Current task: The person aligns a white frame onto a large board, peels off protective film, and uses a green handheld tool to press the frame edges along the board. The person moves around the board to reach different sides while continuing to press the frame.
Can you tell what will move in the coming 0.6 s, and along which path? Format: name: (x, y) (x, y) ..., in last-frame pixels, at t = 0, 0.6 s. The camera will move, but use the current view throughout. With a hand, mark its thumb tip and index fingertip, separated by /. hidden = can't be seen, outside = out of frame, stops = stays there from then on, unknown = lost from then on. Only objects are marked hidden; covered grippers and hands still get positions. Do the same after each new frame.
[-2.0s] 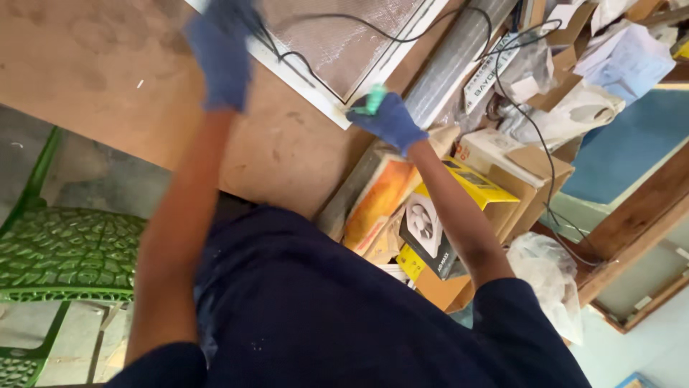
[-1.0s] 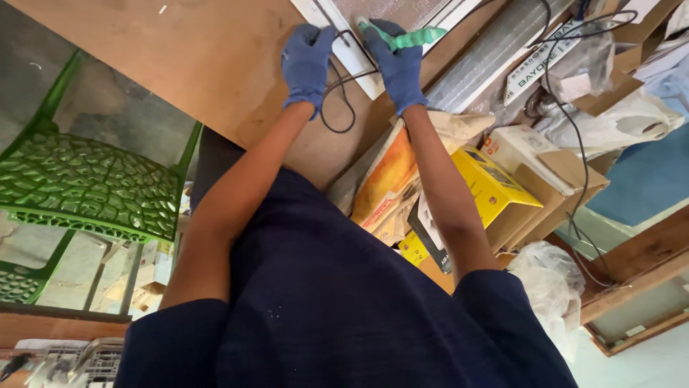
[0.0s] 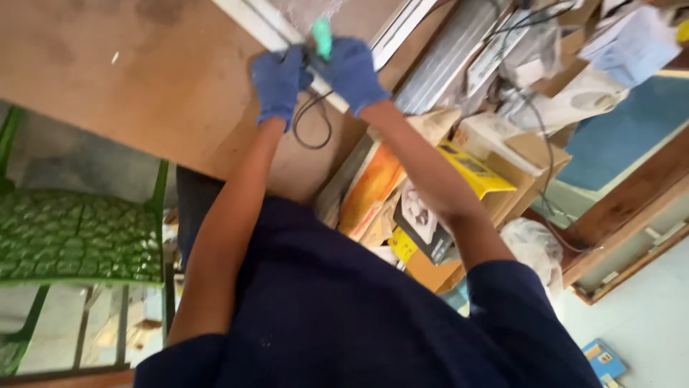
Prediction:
green handheld spline roller: (322, 39) (298, 9)
left hand: (301, 47)/(308, 63) (265, 12)/(273, 42)
right hand: (307, 52)/(321, 50) (283, 29)/(292, 25)

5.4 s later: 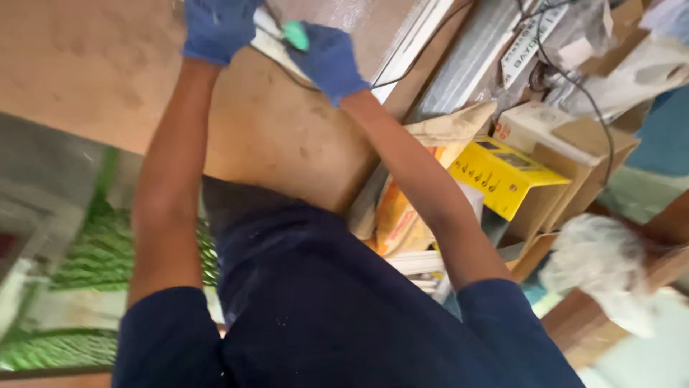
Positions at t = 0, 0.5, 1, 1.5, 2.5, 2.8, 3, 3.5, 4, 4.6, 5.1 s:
green handheld spline roller: (295, 36) (378, 40) (342, 29) (310, 95) (318, 11) (292, 9) (289, 12) outside outside outside outside
black rubber spline cord: (301, 83) (307, 87) (309, 81) (266, 109) (268, 90) stops
left hand: (258, 3)/(256, 1) (278, 81)/(289, 92) (273, 61)/(277, 52) (235, 42)/(240, 39) (252, 18)/(248, 41) (251, 17)/(248, 34) outside/(241, 27) outside/(222, 11) outside outside outside
right hand: (285, 49)/(296, 31) (329, 51)/(328, 48) (299, 42)/(294, 24) (287, 110)/(286, 96) (287, 29)/(299, 22) (279, 30)/(298, 28) (276, 27)/(288, 26) outside/(266, 1) outside outside outside

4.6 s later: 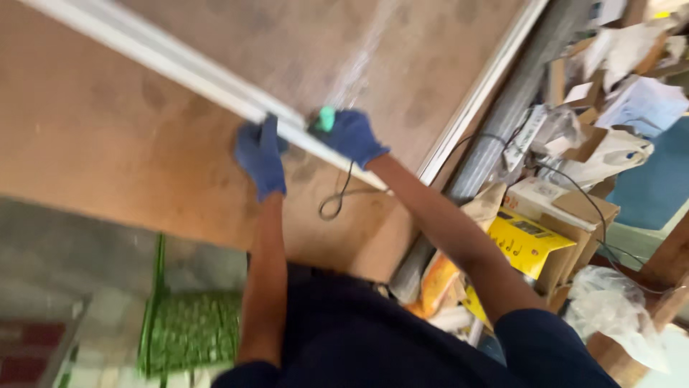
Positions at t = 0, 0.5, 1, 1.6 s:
green handheld spline roller: (325, 120) (310, 113) (288, 102) (272, 82)
left hand: (272, 115)/(272, 131) (265, 116)/(267, 134) (239, 106)/(242, 122) (236, 102)/(244, 121)
right hand: (309, 129)/(313, 120) (293, 123)/(301, 120) (268, 110)/(276, 105) (248, 96)/(255, 90)

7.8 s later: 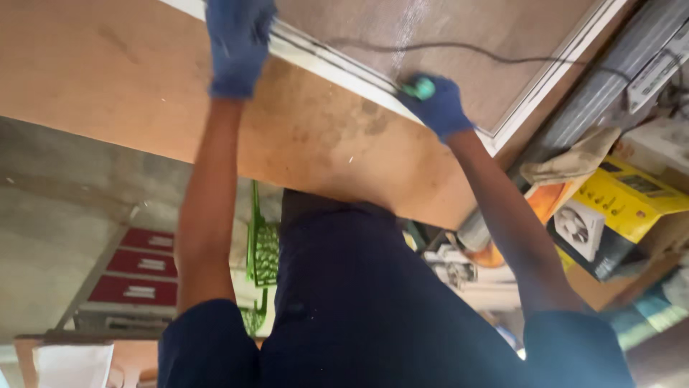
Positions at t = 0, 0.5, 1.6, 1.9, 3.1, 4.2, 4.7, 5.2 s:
green handheld spline roller: (421, 88) (435, 171) (403, 216) (446, 190) (368, 42) (346, 48) (349, 44) (306, 23)
black rubber spline cord: (398, 48) (378, 192) (384, 209) (384, 208) (372, 204) stops
left hand: (260, 11)/(260, 14) (375, 184)/(372, 175) outside/(240, 16) (256, 14)/(256, 39) (313, 48)/(313, 53) (279, 33)/(278, 51) (287, 38)/(283, 42) (271, 30)/(273, 41)
right hand: (396, 95)/(407, 82) (411, 182)/(423, 136) (377, 203)/(373, 198) (426, 179)/(430, 169) (337, 54)/(343, 41) (332, 56)/(343, 48) (329, 52)/(341, 48) (295, 36)/(306, 30)

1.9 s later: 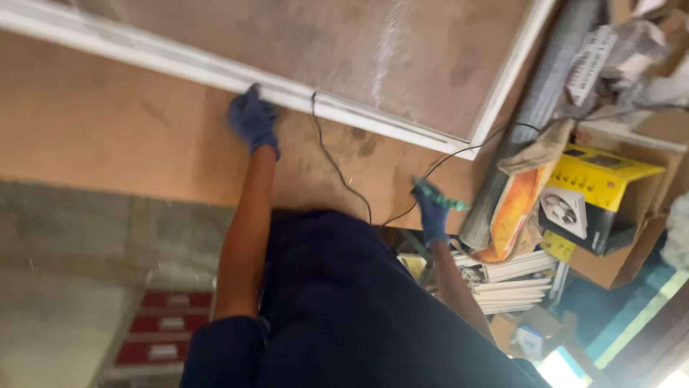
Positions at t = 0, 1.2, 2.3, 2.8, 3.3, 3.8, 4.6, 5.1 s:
green handheld spline roller: (436, 196) (347, 87) (331, 94) (332, 90) (297, 80) (299, 79) (276, 70) (258, 65)
left hand: (257, 81)/(258, 99) (304, 98)/(305, 102) (276, 91)/(277, 105) (283, 94)/(280, 98) (269, 90)/(272, 98) (255, 87)/(257, 93) (233, 77)/(232, 91) (226, 76)/(229, 80)
right hand: (417, 190)/(419, 181) (325, 99)/(328, 89) (320, 102)/(328, 95) (318, 99)/(326, 95) (290, 91)/(297, 86) (281, 87)/(286, 77) (262, 81)/(271, 76) (245, 72)/(254, 68)

